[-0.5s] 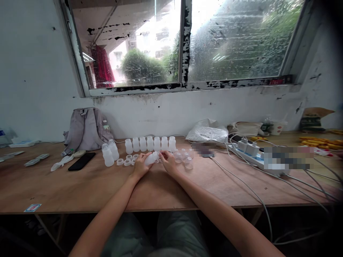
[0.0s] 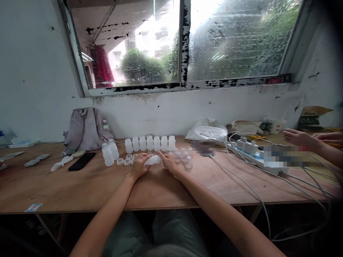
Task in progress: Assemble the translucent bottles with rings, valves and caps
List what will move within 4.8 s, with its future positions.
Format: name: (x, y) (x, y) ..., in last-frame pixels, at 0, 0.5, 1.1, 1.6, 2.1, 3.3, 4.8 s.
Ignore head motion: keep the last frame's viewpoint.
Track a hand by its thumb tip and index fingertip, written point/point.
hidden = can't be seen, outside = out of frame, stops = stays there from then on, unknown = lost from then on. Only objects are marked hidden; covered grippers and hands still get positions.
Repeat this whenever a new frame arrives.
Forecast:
clear dome cap: hidden hidden hidden hidden (170, 156) (162, 160) (158, 153)
right hand: (160, 152)/(163, 163) (161, 153)/(163, 161) (157, 157)/(159, 165) (155, 158)/(157, 162) (169, 152)/(168, 151) (163, 156)/(164, 160) (158, 164)/(157, 157)

